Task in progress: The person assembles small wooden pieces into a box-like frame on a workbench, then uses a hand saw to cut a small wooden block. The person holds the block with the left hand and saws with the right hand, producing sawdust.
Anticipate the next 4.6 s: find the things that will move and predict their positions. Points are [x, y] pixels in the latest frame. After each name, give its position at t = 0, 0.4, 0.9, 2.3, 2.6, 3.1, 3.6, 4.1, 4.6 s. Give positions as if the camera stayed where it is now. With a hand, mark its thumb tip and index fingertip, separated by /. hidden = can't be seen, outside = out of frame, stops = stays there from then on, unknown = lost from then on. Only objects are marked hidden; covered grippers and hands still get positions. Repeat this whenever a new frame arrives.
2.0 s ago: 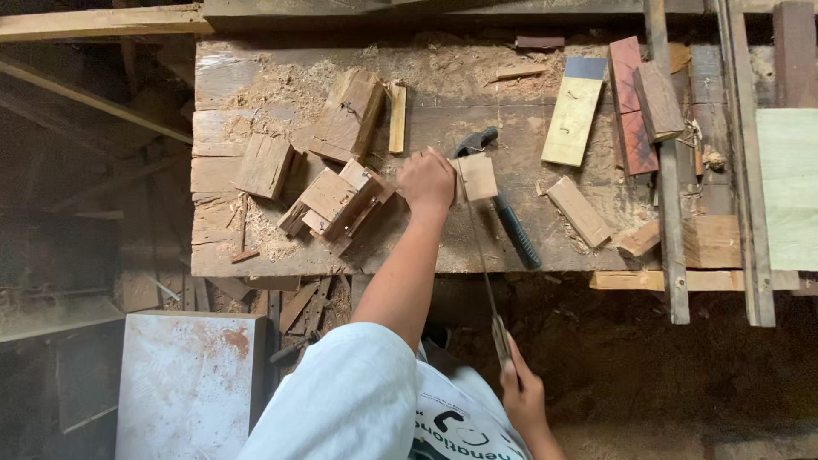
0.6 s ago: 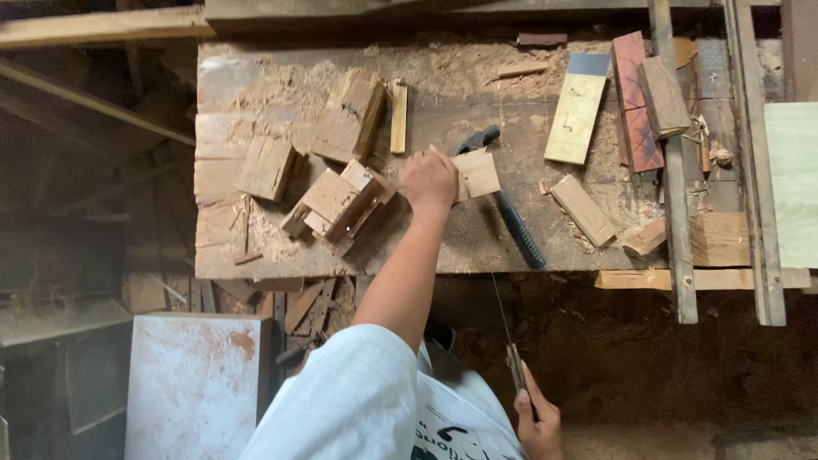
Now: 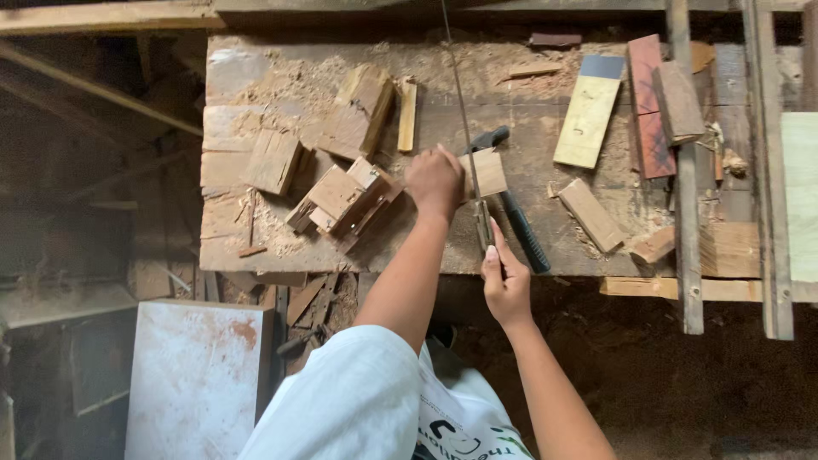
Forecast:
hand saw: [468, 141] [487, 244] [492, 219] [527, 251] [528, 245] [545, 260] [505, 260] [554, 257] [530, 283]
small flat pale wooden block: [476, 175] [479, 184] [478, 198] [457, 188] [474, 185] [491, 255] [498, 253] [491, 253] [451, 285]
left hand: [442, 147]/[441, 162] [444, 147]/[442, 157] [460, 170]/[453, 154] [442, 226]/[433, 165] [458, 220]/[446, 163] [468, 282]/[487, 236] [489, 234]/[482, 229] [477, 231]/[468, 233] [433, 260]/[431, 271]
right hand: [491, 251]/[493, 221] [507, 333]/[506, 307] [503, 318]/[506, 287] [539, 340]/[537, 307] [540, 336]/[539, 304] [551, 350]/[554, 316] [519, 347]/[518, 316] [553, 348]/[554, 317] [557, 367]/[557, 338]

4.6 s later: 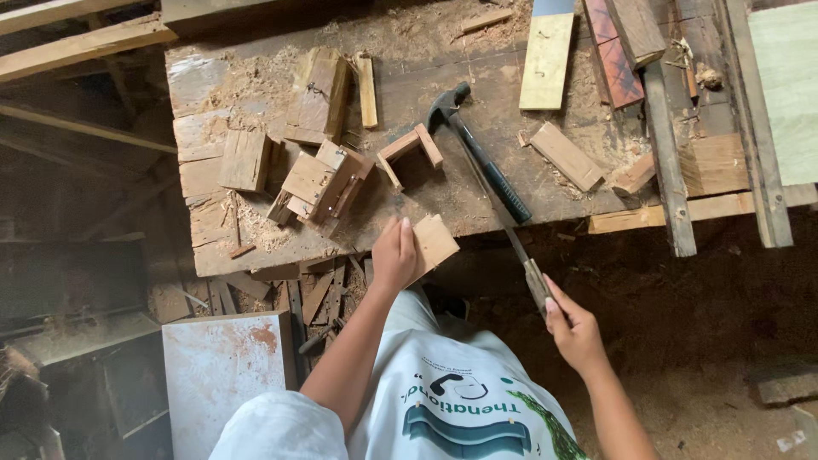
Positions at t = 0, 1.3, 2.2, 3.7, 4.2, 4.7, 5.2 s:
hand saw: [509, 230] [507, 228] [505, 224] [467, 226] [463, 223] [467, 275] [464, 189]
small flat pale wooden block: [428, 244] [465, 212] [457, 207] [462, 200] stops
left hand: [406, 222]/[407, 234] [456, 181]/[451, 182] [440, 180]/[434, 171] [447, 183]/[438, 179] [447, 183]/[435, 177] [444, 182]/[434, 176] [441, 184]/[434, 178]
right hand: [546, 307]/[543, 281] [544, 292]/[537, 265] [521, 295]/[522, 267] [475, 300]/[480, 274] [467, 285]/[472, 262] [476, 370]/[480, 348] [469, 264]/[473, 239]

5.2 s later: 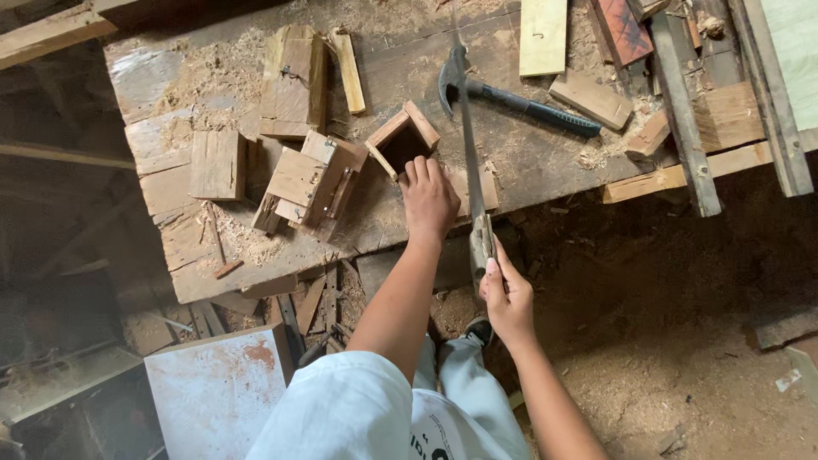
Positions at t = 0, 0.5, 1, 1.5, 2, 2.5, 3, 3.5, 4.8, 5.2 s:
hand saw: [474, 181] [478, 252] [495, 170] [476, 221] [497, 192] [469, 177] [467, 175] [470, 209] [470, 244] [484, 239]
left hand: [444, 177]/[436, 172] [451, 178]/[443, 173] [450, 184]/[443, 179] [441, 179]/[436, 172] [460, 172]/[439, 176] [455, 169]/[438, 170] [450, 170]/[434, 170] stops
right hand: [488, 265]/[489, 236] [491, 332]/[492, 310] [492, 286]/[500, 257] [483, 306]/[490, 280] [503, 298]/[509, 269] [482, 264]/[485, 237] [478, 265]/[482, 239] [486, 290]/[488, 263] [485, 326]/[489, 298] [500, 342]/[501, 311]

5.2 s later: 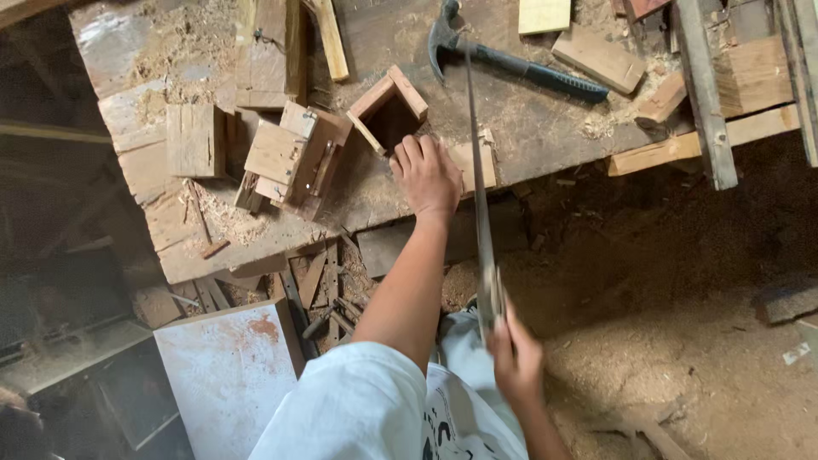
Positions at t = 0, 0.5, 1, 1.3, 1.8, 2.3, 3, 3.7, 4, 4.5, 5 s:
hand saw: [483, 217] [463, 144] [469, 214] [479, 265] [476, 150] [468, 142] [470, 205] [495, 199] [468, 162] [465, 170] [479, 269]
right hand: [499, 325]/[501, 292] [482, 232]/[482, 204] [482, 306]/[488, 279] [500, 366]/[500, 339] [488, 254]/[493, 222] [476, 237]/[482, 207] [478, 295]/[484, 269] [508, 311]/[514, 281] [484, 256]/[489, 225] [477, 259]/[482, 231] [494, 363]/[497, 336]

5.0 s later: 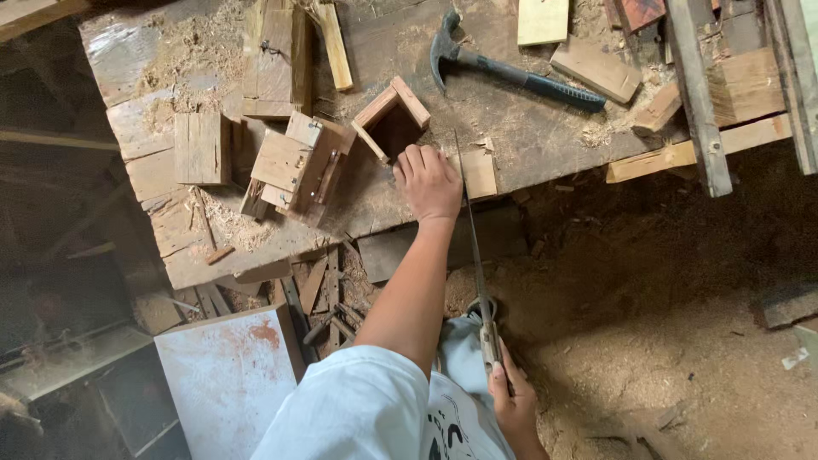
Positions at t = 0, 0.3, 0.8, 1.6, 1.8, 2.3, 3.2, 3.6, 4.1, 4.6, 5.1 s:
hand saw: [479, 275] [487, 185] [464, 149] [480, 261] [482, 276] [464, 152] [470, 227] [488, 264] [459, 156] [468, 212] [476, 269]
right hand: [496, 367]/[498, 341] [499, 294]/[504, 264] [480, 238]/[481, 209] [496, 363]/[498, 337] [493, 378]/[493, 351] [471, 247]/[481, 212] [478, 325]/[488, 293] [488, 349]/[504, 319] [473, 250]/[480, 213] [480, 306]/[487, 271] [483, 364]/[494, 334]

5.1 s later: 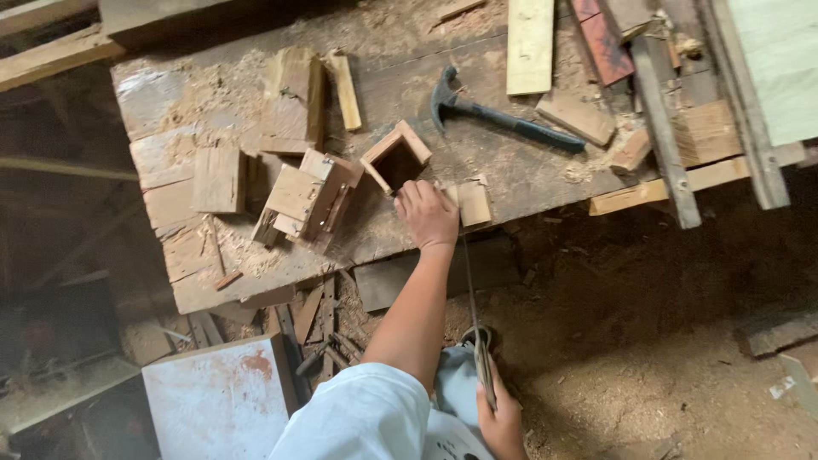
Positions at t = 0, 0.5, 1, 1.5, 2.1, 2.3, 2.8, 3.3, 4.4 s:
hand saw: [472, 294] [466, 194] [462, 185] [464, 224] [489, 241] [471, 191] [461, 188] [462, 186] [464, 202]
right hand: [478, 386]/[489, 357] [484, 284]/[489, 252] [474, 270]/[480, 239] [473, 308]/[477, 276] [482, 337]/[492, 314] [478, 280]/[482, 250] [480, 263]/[471, 242] [478, 266]/[473, 244] [478, 286]/[477, 264]

